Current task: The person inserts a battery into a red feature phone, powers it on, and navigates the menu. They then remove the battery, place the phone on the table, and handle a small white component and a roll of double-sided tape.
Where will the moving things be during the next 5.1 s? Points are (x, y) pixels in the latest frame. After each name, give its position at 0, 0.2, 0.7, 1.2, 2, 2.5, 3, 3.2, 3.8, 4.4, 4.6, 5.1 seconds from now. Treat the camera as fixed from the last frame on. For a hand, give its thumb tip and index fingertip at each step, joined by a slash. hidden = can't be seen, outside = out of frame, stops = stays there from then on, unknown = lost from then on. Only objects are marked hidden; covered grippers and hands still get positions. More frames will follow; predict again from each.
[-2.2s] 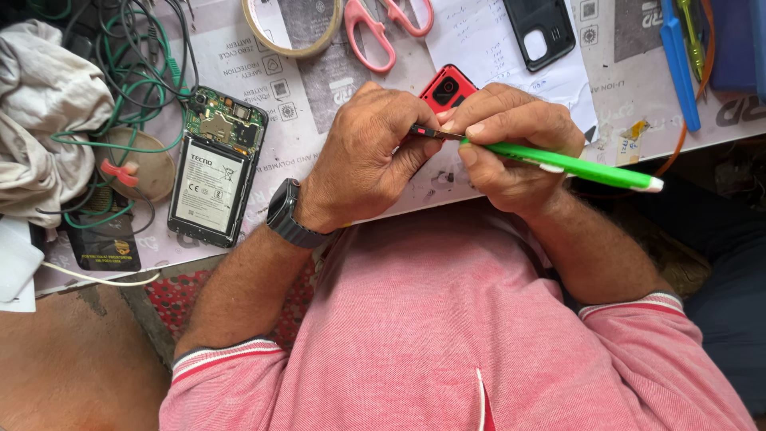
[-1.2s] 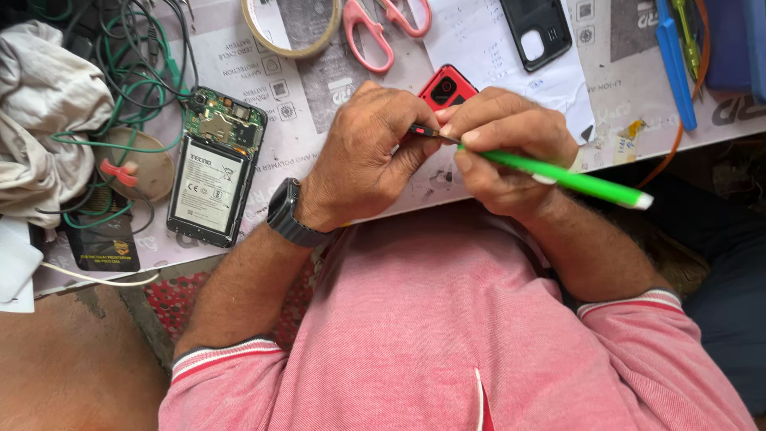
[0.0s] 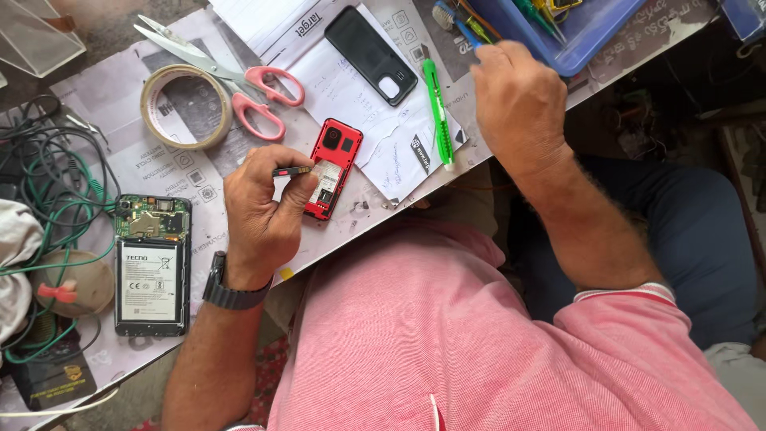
black phone battery: (291, 171) (300, 167) (311, 158) (301, 156) (406, 120) (374, 154) (315, 174) (311, 175) (315, 162) stops
blue toothbrush: (461, 26) (461, 34) (381, 112) (378, 114) (470, 64) stops
red feature phone: (330, 169) (330, 169) (330, 169) (330, 169) (332, 139) (300, 152) (317, 146) (316, 145) (315, 136) stops
left hand: (316, 173)/(307, 166) (321, 173)/(311, 163) (330, 163)/(319, 157) (323, 157)/(319, 153) (350, 162)/(308, 135) (300, 149)/(313, 125) (280, 134)/(322, 117) (281, 133)/(317, 111) (276, 126)/(329, 112) (277, 127)/(324, 102) (276, 127)/(330, 107) (270, 125)/(329, 114)
right hand: (475, 71)/(481, 56) (497, 56)/(495, 53) (422, 116)/(400, 102) (428, 115)/(407, 102) (421, 111)/(391, 86) (387, 159)/(399, 113) (323, 174)/(329, 155) (321, 171)/(322, 155) (319, 153)/(347, 107) (329, 149)/(323, 131) (328, 152)/(321, 133) (323, 162)/(325, 137)

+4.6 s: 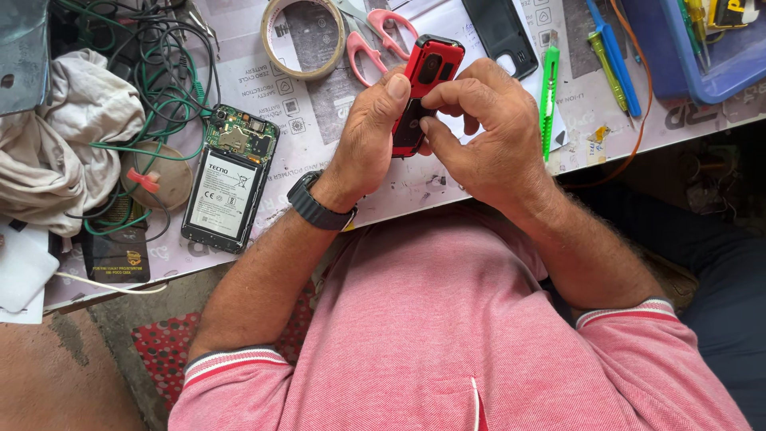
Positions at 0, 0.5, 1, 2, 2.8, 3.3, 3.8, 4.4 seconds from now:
red feature phone: (421, 96) (420, 96) (413, 88) (423, 71) (431, 60) (433, 58) (428, 66) (426, 69)
left hand: (393, 81)/(442, 77) (386, 77)/(438, 84) (375, 63)/(428, 64) (428, 94)/(421, 42) (420, 91)/(422, 25) (419, 93)/(423, 31) (416, 97)/(426, 38) (415, 103)/(423, 42)
right hand: (426, 122)/(431, 101) (417, 131)/(432, 106) (414, 117)/(441, 92) (448, 100)/(446, 88) (457, 89)/(455, 78) (458, 88)/(455, 76) (455, 94)/(455, 83) (453, 102)/(451, 89)

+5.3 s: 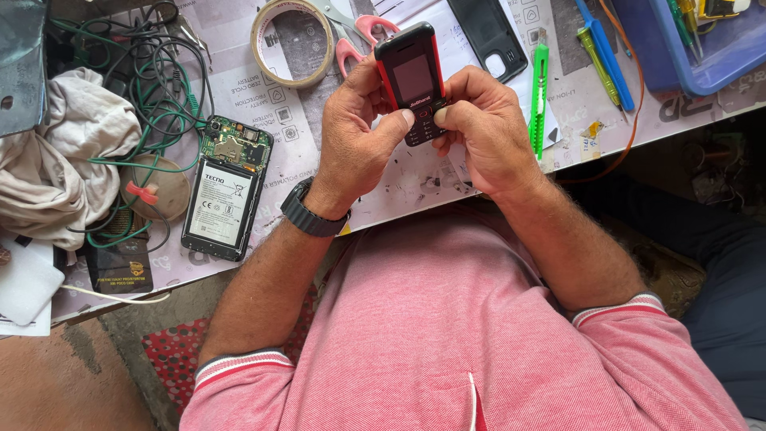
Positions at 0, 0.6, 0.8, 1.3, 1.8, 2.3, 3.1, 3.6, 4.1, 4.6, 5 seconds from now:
red feature phone: (413, 85) (413, 86) (412, 86) (413, 85) (411, 83) (413, 82) (416, 86) (407, 72) (370, 75) stops
left hand: (404, 117)/(409, 60) (404, 119)/(406, 58) (404, 118)/(408, 60) (406, 116)/(409, 59) (411, 106)/(405, 54) (413, 105)/(406, 49) (418, 105)/(420, 67) (422, 102)/(403, 43) (319, 43)/(401, 30) (302, 53)/(404, 39) (298, 49)/(400, 35)
right hand: (443, 113)/(438, 103) (444, 116)/(439, 104) (443, 116)/(438, 104) (443, 114)/(438, 102) (441, 112)/(437, 102) (441, 112)/(439, 101) (430, 118)/(431, 93) (424, 113)/(435, 87) (403, 159)/(438, 118) (400, 172)/(431, 125) (401, 173)/(429, 131)

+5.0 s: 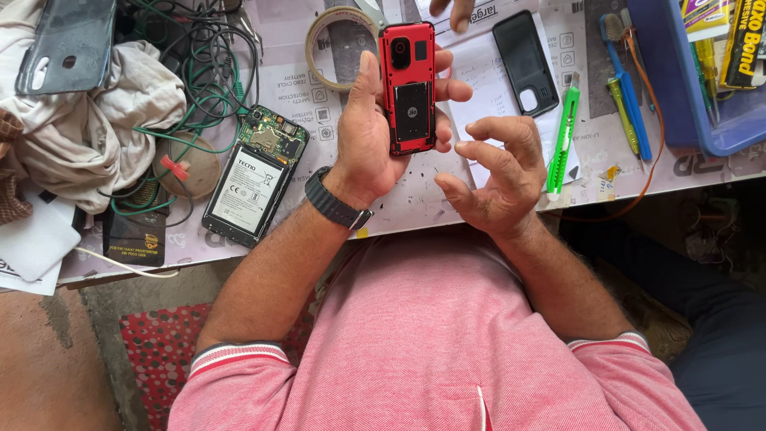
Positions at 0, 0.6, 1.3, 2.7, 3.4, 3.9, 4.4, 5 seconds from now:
red feature phone: (408, 89) (408, 95) (423, 103) (423, 56) (455, 18) outside outside outside
black phone back cover: (524, 63) (524, 63) (524, 63) (524, 63) (538, 18) (547, 20) outside outside
left hand: (352, 54)/(445, 54) (364, 58)/(441, 72) (392, 77)/(421, 56) (424, 64)/(435, 20) (461, 17)/outside outside (434, 15)/outside (435, 23)/outside
right hand: (430, 181)/(462, 145) (438, 178)/(467, 147) (443, 163)/(469, 140) (468, 136)/(494, 93) (554, 21)/(569, 16) (589, 13)/outside outside outside

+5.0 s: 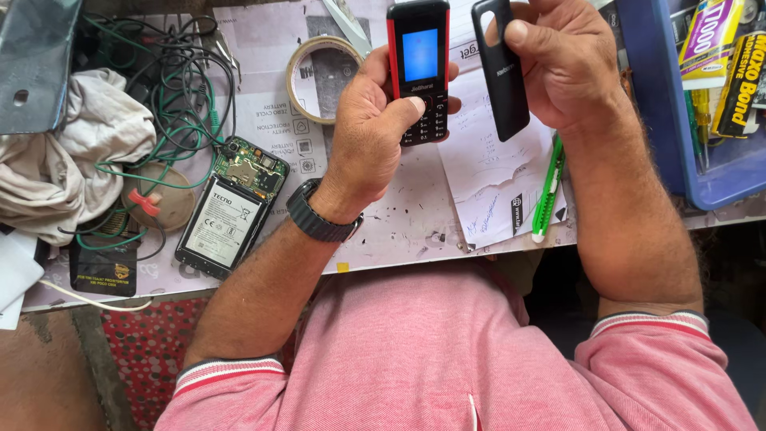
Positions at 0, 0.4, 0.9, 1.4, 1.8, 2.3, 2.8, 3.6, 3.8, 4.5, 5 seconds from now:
red feature phone: (419, 72) (422, 71) (423, 69) (428, 61) (429, 59) (433, 70) (425, 80) (443, 85) (439, 82) (466, 61) (471, 60)
black phone back cover: (500, 68) (503, 60) (503, 57) (520, 44) (542, 55) (509, 55) (504, 77) (527, 68) (514, 88) (534, 143) (534, 143)
left hand: (412, 108)/(424, 44) (415, 111)/(426, 42) (416, 112)/(427, 43) (427, 97)/(438, 29) (427, 92)/(442, 24) (419, 112)/(441, 44) (409, 121)/(431, 46) (430, 120)/(451, 55) (426, 90)/(442, 49) (439, 76)/(455, 46) (449, 78)/(458, 40)
right hand: (511, 29)/(496, 30) (499, 52)/(490, 5) (505, 52)/(496, 14) (517, 29)/outside (519, 53)/outside outside/(478, 1) (524, 13)/(474, 30) (533, 1)/(490, 31) (491, 66)/(496, 62) (497, 96)/(478, 78) (500, 93)/(477, 72)

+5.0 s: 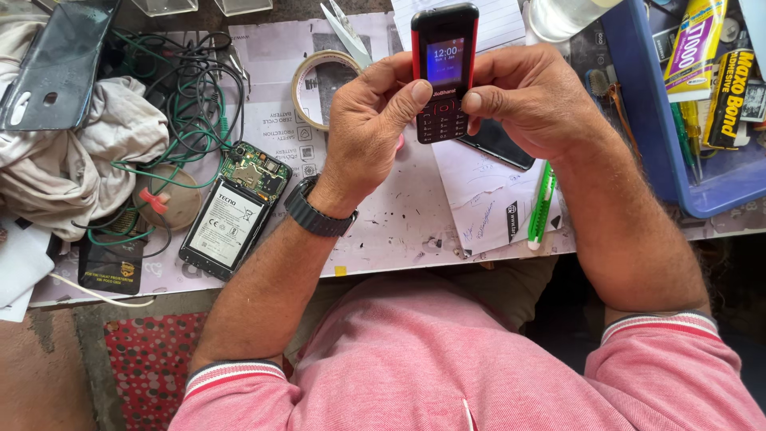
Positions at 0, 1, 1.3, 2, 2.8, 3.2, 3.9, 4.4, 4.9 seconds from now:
red feature phone: (444, 74) (439, 80) (440, 77) (441, 75) (429, 65) stops
left hand: (424, 90)/(432, 58) (422, 94)/(425, 69) (419, 93)/(430, 61) (418, 91)/(427, 59) (411, 80)/(409, 43) (419, 91)/(418, 57) (413, 88)/(413, 55) stops
right hand: (471, 104)/(451, 86) (468, 106)/(450, 93) (468, 105)/(446, 89) (473, 105)/(447, 85) (453, 106)/(445, 77) (466, 108)/(453, 92) (460, 109)/(445, 88) (457, 103)/(445, 85) (460, 102)/(448, 84)

